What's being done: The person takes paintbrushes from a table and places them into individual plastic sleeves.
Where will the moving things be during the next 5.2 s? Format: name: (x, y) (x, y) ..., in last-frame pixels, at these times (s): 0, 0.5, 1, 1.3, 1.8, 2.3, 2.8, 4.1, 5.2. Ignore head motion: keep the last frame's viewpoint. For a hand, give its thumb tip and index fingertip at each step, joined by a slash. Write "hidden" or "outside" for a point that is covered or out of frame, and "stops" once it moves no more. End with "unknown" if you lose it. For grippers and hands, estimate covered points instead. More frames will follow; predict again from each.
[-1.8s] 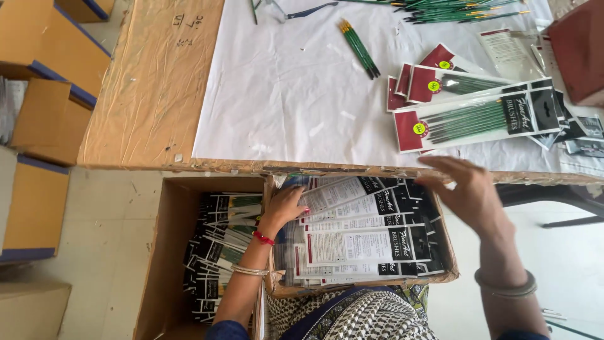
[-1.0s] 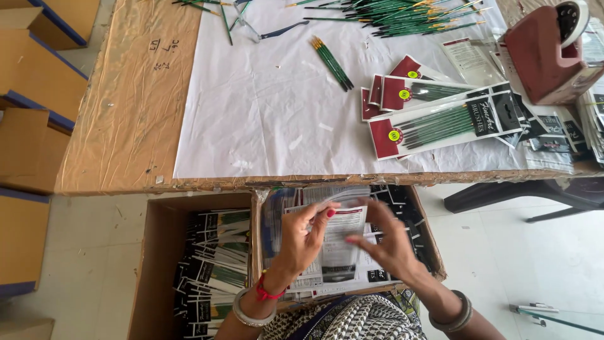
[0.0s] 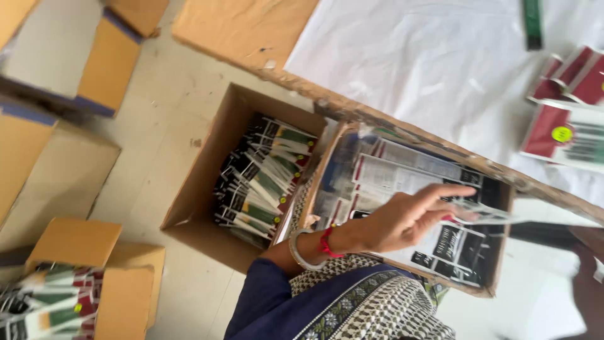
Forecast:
paintbrush packet with red and black ends: (481, 215) (454, 229) (437, 231) (428, 221) outside outside stops
paintbrush packet with red and black ends: hidden hidden hidden hidden (426, 188) (434, 203) (447, 224) (449, 226) outside
left hand: (445, 220)/(467, 195) (440, 219)/(439, 214) (416, 207)/(432, 210) (421, 192)/(433, 185) (379, 172)/(388, 164) (396, 197)/(396, 198) (432, 192)/(441, 189) (432, 203)/(435, 197) (387, 178)/(398, 168)
right hand: (556, 239)/(557, 225) (490, 234)/(490, 233) (486, 244)/(475, 238) (468, 217)/(474, 210) (594, 211)/outside (422, 214)/(426, 181) (463, 224)/(492, 202) (475, 218)/(475, 218) outside

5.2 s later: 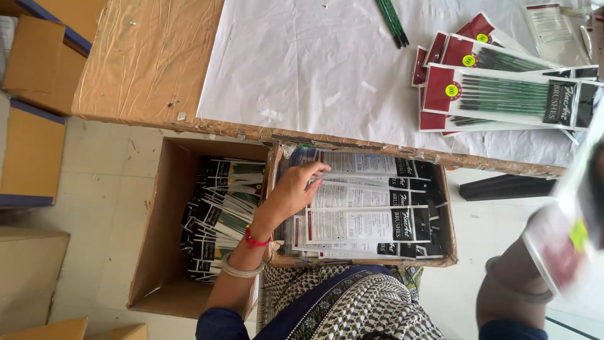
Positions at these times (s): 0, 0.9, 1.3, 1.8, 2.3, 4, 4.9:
paintbrush packet with red and black ends: (576, 208) (544, 104) stops
paintbrush packet with red and black ends: (366, 192) (381, 213) (376, 197) (383, 199) (377, 192) hidden (545, 122)
paintbrush packet with red and black ends: hidden hidden hidden hidden hidden (364, 204) (384, 221)
left hand: (323, 183)/(329, 171) (357, 223)/(342, 173) (367, 190)/(372, 181) (374, 208)/(385, 190) (365, 196)/(376, 181) (319, 228)/(321, 215) (373, 207)/(381, 202)
right hand: (559, 170)/(569, 162) (360, 230)/(360, 213) (406, 195)/(413, 186) (396, 189)/(397, 178) (411, 203)/(415, 181) unknown

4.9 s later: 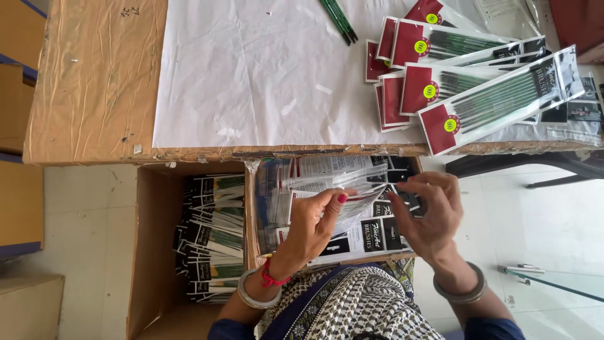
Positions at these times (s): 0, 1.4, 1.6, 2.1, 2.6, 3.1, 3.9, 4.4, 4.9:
paintbrush packet with red and black ends: (353, 213) (337, 217) (341, 221) (343, 221) (512, 98) (509, 100) hidden hidden hidden
stack of paintbrush packets: (461, 74) (461, 74) (461, 74) (461, 74) (498, 55) (491, 63) (255, 146) (209, 253) (205, 274)
taped shallow carton of packets: (340, 212) (340, 212) (340, 212) (340, 212) (340, 212) (340, 212) (340, 212) (347, 206) (352, 214)
left hand: (341, 201)/(350, 195) (318, 211)/(323, 205) (311, 214)/(322, 212) (321, 208)/(320, 203) (447, 62)/(446, 50) (535, 34)/(479, 40) (292, 178)/(249, 82) (223, 255)/(212, 260) (277, 243)/(277, 237)
right hand: (377, 202)/(388, 186) (369, 198)/(367, 198) (374, 201)/(370, 205) (363, 208)/(363, 187) (464, 131)/(495, 95) (455, 130)/(478, 104) (402, 211)/(409, 189) (357, 267)/(351, 258) (363, 283)/(356, 272)

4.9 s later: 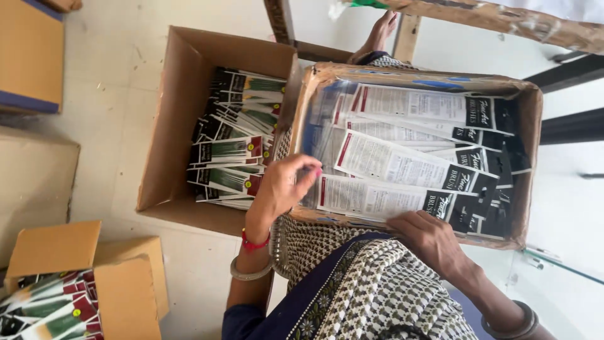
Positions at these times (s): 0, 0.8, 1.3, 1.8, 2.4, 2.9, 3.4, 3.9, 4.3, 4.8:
paintbrush packet with red and black ends: (412, 168) (487, 224) (543, 237) (575, 282) (554, 279) outside outside hidden hidden hidden
paintbrush packet with red and black ends: hidden hidden hidden hidden hidden hidden hidden (424, 199) (456, 211) (500, 235)
taped shallow carton of packets: (413, 156) (452, 202) stops
left hand: (312, 165)/(313, 158) (486, 242)/(489, 165) (499, 195)/(521, 172) (503, 243)/(539, 221) (461, 214)/(465, 202) (431, 223)/(461, 234) (437, 203)/(446, 196) (370, 150)/(381, 146) (499, 263)/(493, 190) (502, 215)/(523, 194)
right hand: (395, 235)/(392, 222) (421, 231)/(419, 216) (546, 216)/(590, 207) outside (513, 213)/(514, 210) (530, 239)/(524, 244) (490, 214)/(507, 199) outside (426, 225)/(429, 201) (538, 228)/(584, 220)

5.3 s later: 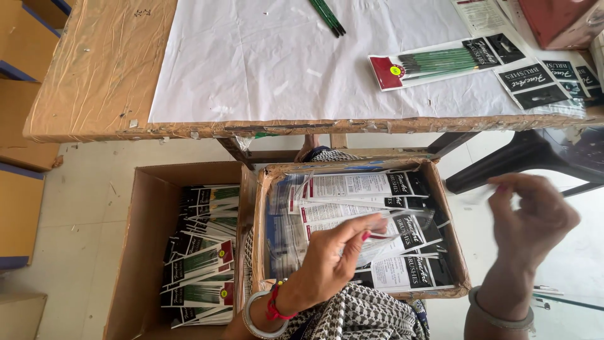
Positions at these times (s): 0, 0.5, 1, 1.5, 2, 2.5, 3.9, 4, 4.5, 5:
paintbrush packet with red and black ends: (379, 244) (376, 232) (376, 246) (369, 246) (370, 241) (432, 74) (441, 54) stops
paintbrush packet with red and black ends: hidden hidden hidden hidden hidden (374, 237) (349, 237) (352, 236) (359, 241) (370, 235)
left hand: (366, 235)/(379, 216) (356, 222)/(358, 214) (342, 234)/(353, 233) (341, 230)/(352, 230) (350, 231)/(350, 216) (304, 215)/(310, 216) (349, 223)/(350, 206) (342, 209)/(346, 199) (365, 221)/(369, 213) (361, 230)/(370, 205)
right hand: (489, 186)/(486, 181) (402, 220)/(402, 219) (411, 227)/(405, 231) (411, 224)/(401, 228) (401, 223)/(408, 198) (434, 120)/(429, 107) (358, 267)/(358, 259) (355, 258)/(353, 249) (371, 223)/(357, 200) (493, 184)/(487, 174)

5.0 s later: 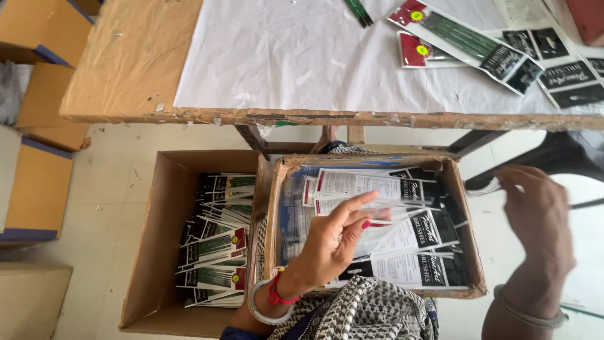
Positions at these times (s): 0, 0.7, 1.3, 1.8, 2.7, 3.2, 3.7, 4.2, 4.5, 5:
paintbrush packet with red and black ends: (373, 227) (368, 246) (367, 231) (508, 73) (497, 45) stops
paintbrush packet with red and black ends: hidden hidden hidden (381, 229) (380, 211) (373, 234) (395, 234) (378, 233) (371, 239) (369, 241)
left hand: (364, 222)/(374, 197) (341, 234)/(354, 233) (350, 218)/(346, 208) (311, 210)/(315, 214) (318, 222)/(319, 187) (364, 200)/(373, 196) (379, 229)/(389, 217) (362, 218)/(371, 200) (347, 216)/(348, 209) (339, 224)/(348, 219)
right hand: (502, 180)/(497, 169) (411, 226)/(408, 229) (404, 212)/(405, 212) (507, 99)/(519, 63) (373, 239)/(372, 227) (414, 211)/(427, 193) (407, 206)/(408, 200) (405, 221)/(404, 197) (397, 213)/(398, 211) (395, 221)/(394, 216)

